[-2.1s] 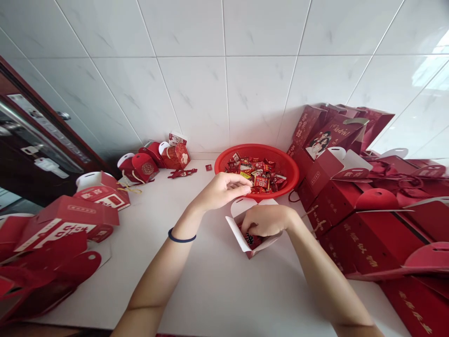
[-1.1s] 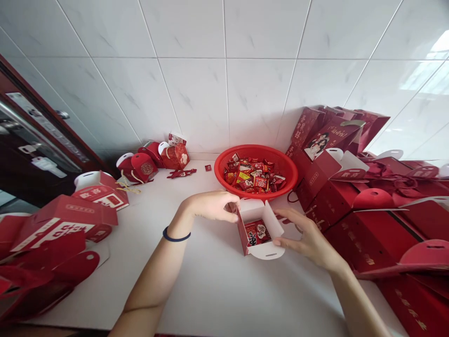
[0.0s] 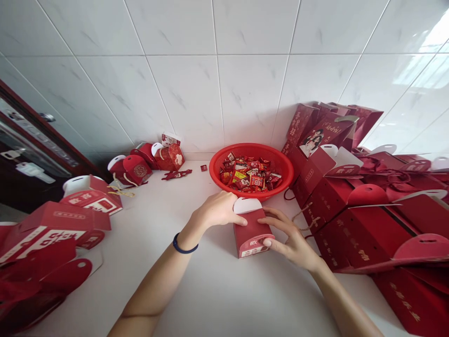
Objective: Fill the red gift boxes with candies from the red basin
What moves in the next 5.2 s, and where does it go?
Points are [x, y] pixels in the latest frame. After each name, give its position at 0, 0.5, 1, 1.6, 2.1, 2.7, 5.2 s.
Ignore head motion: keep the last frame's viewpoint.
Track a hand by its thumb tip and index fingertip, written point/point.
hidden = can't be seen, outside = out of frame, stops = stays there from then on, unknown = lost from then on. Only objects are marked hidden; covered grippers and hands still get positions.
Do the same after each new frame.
small red gift box with rounded flaps: [253, 230] [255, 238] [257, 240] [279, 278] [376, 292] outside hidden
red gift box with round gold emblem and beaded handle: [130, 170] [130, 170] [130, 170] [130, 170] [130, 170] [130, 170] [174, 183]
left hand: [246, 223]/[234, 213] [245, 229]/[235, 225] [253, 245]/[246, 235] [258, 264]/[263, 252] [256, 258]/[259, 235] [254, 255]/[256, 234] [161, 165]/[158, 170]
right hand: [262, 242]/[257, 223] [263, 237]/[263, 223] [258, 243]/[262, 218] [278, 294]/[278, 256] unknown

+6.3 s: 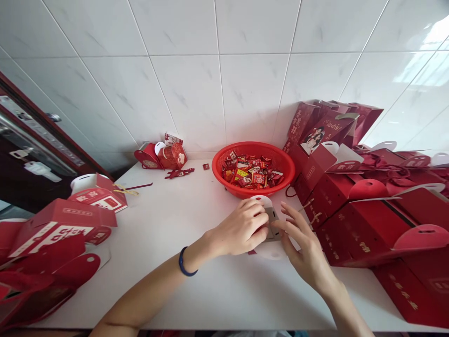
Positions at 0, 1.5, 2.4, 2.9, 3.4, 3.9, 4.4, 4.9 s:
red gift box with round gold emblem and beaded handle: [265, 227] [251, 221] stops
left hand: [268, 225]/[266, 233] [248, 183]/[246, 181] [266, 169]/[265, 167] [260, 190]/[268, 184] unknown
right hand: [285, 230]/[272, 226] [268, 154]/[269, 156] [268, 152]/[267, 156] [276, 152]/[275, 155] [276, 151]/[275, 154] [276, 151]/[275, 154] [276, 149]/[275, 154] [279, 148]/[278, 152]

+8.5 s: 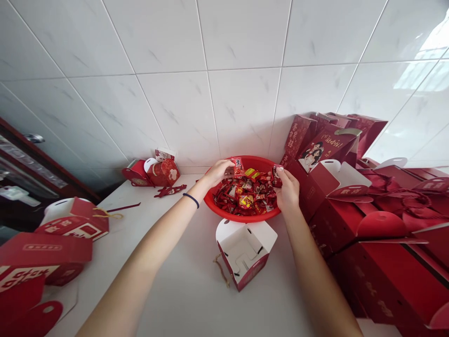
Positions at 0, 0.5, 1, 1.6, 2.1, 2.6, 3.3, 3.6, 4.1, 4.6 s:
left hand: [236, 164]/[239, 170] [263, 171]/[268, 168] [250, 197]/[253, 193] [232, 185]/[238, 182] [243, 217]/[256, 204] [249, 207]/[251, 206] [250, 216]/[254, 208] [245, 210]/[252, 208] [248, 193]/[255, 192] [252, 205]/[260, 203]
right hand: [275, 167]/[274, 169] [271, 170]/[271, 171] [278, 167]/[279, 170] [279, 167]/[279, 171] [279, 167]/[280, 170] [279, 167]/[280, 170] [279, 168]/[280, 170] [279, 167]/[280, 171] [275, 166]/[276, 170] [286, 159]/[287, 166]

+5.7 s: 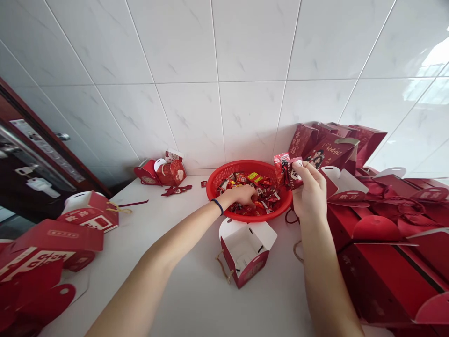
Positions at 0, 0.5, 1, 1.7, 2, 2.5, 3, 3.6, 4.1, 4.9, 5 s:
red gift box with round gold emblem and beaded handle: [246, 252] [246, 252] [246, 252] [246, 257] [246, 257] [246, 257] [247, 264] [248, 268] [250, 269] [274, 305] [280, 312]
handful of wrapped candies: [288, 170] [285, 175] [269, 198] [246, 246] [243, 260] [243, 260] [243, 260] hidden hidden hidden hidden
red and orange wrapped candy: [254, 200] [252, 236] [245, 259] hidden hidden hidden hidden hidden hidden hidden hidden
left hand: [254, 208]/[252, 206] [247, 232]/[240, 236] [234, 234]/[240, 232] [225, 251]/[227, 243] [223, 254]/[226, 243] [220, 260]/[226, 243] [213, 283]/[235, 249] [242, 257]/[246, 238] [243, 267]/[238, 255] [266, 302]/[258, 284] [271, 308]/[262, 289]
right hand: [294, 162]/[293, 168] [289, 166]/[287, 170] [274, 191]/[272, 197] [239, 235]/[249, 242] [246, 228]/[257, 240] [264, 229]/[270, 219] [264, 283]/[261, 255] [260, 272]/[259, 256] [265, 266]/[267, 245] [315, 297]/[311, 289] [320, 304]/[316, 294]

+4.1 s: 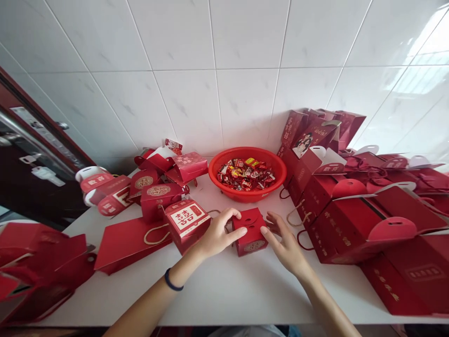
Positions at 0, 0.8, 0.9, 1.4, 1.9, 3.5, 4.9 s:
red gift box with round gold emblem and beaded handle: [250, 232] [271, 252] [275, 256] [285, 264] [386, 306] [369, 286] [369, 286]
red gift box with cream square label: [187, 225] [187, 225] [187, 225] [187, 225] [187, 225] [192, 223] [233, 229]
left hand: [245, 228]/[240, 221] [264, 249]/[258, 239] [268, 252]/[261, 242] [277, 256]/[278, 255] [307, 300]/[315, 288] [187, 216]/[182, 203] [218, 214]/[228, 215]
right hand: [263, 226]/[264, 214] [301, 239]/[299, 238] [304, 242]/[302, 240] [273, 281]/[287, 252] [374, 309]/[397, 294] [344, 311]/[343, 299] [240, 225]/[246, 197]

